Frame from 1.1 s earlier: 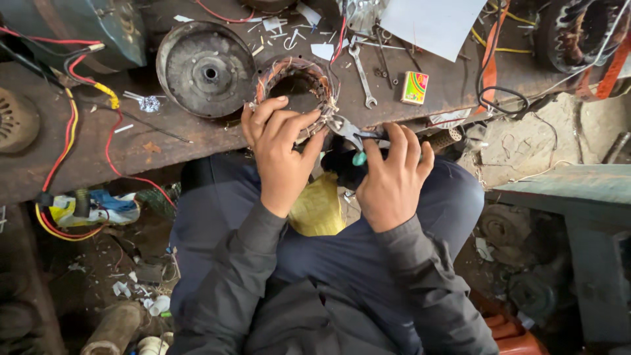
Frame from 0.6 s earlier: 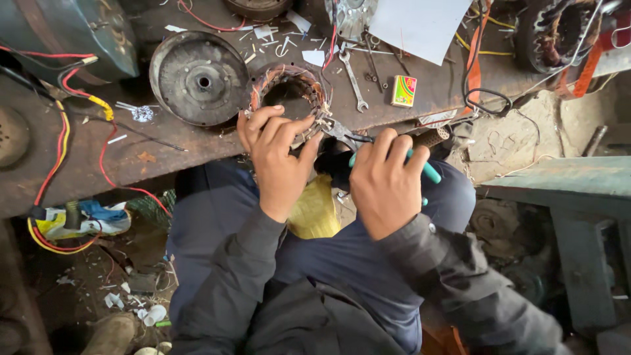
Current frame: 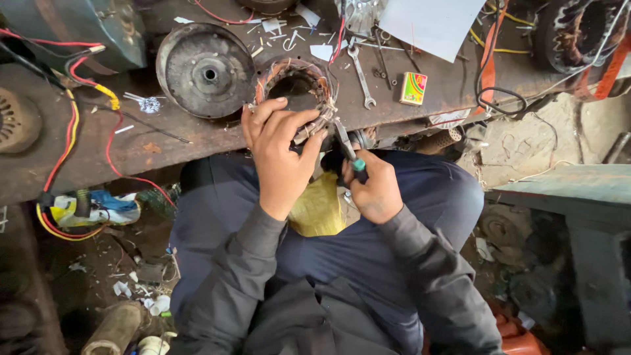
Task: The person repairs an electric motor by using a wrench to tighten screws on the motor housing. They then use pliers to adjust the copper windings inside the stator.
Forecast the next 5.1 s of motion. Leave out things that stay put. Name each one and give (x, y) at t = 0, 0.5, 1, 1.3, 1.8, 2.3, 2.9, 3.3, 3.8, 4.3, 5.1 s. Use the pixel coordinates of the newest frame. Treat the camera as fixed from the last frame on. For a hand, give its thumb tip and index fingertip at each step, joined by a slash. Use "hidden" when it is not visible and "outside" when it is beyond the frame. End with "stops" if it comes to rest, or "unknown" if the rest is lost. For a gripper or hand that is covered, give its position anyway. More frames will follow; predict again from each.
pliers with teal and black handles: (352, 154) (352, 152) (351, 153) (351, 155) (350, 155) (373, 142) (378, 141) (374, 143) (372, 158) (369, 149) (376, 125)
left hand: (323, 130)/(316, 118) (325, 126)/(317, 118) (323, 118)/(318, 120) (314, 121)/(315, 120) (314, 133)/(317, 114) (316, 133)/(315, 115) (310, 132)/(312, 111) (310, 130)/(312, 110) (312, 128)/(316, 106) (335, 104)/(326, 102) (310, 86)/(306, 86)
right hand: (356, 183)/(348, 177) (363, 177)/(359, 163) (361, 179)/(355, 169) (359, 179)/(354, 168) (359, 179)/(354, 170) (378, 172)/(374, 139) (372, 156)/(384, 142) (374, 154)/(390, 144) (361, 183)/(361, 175) (361, 163)/(363, 140) (375, 139)/(376, 127)

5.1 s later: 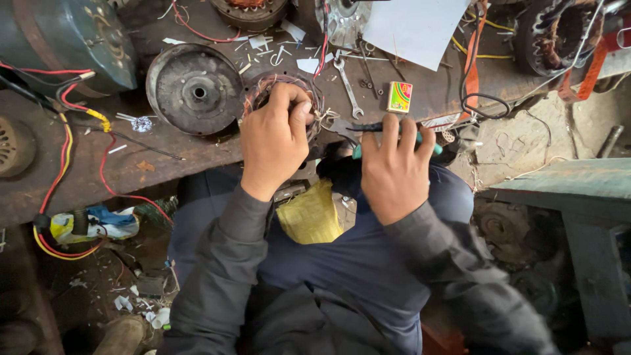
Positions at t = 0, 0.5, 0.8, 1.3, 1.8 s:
pliers with teal and black handles: (373, 135) (364, 139) (349, 153) (366, 143) (367, 138)
left hand: (305, 102)/(301, 103) (307, 100)/(304, 100) (310, 100)/(306, 101) (323, 114)/(309, 115) (307, 117)/(301, 110)
right hand: (372, 149)/(373, 137) (377, 148)/(378, 138) (342, 169)/(340, 173) (363, 167)/(366, 141) (372, 157)/(369, 138)

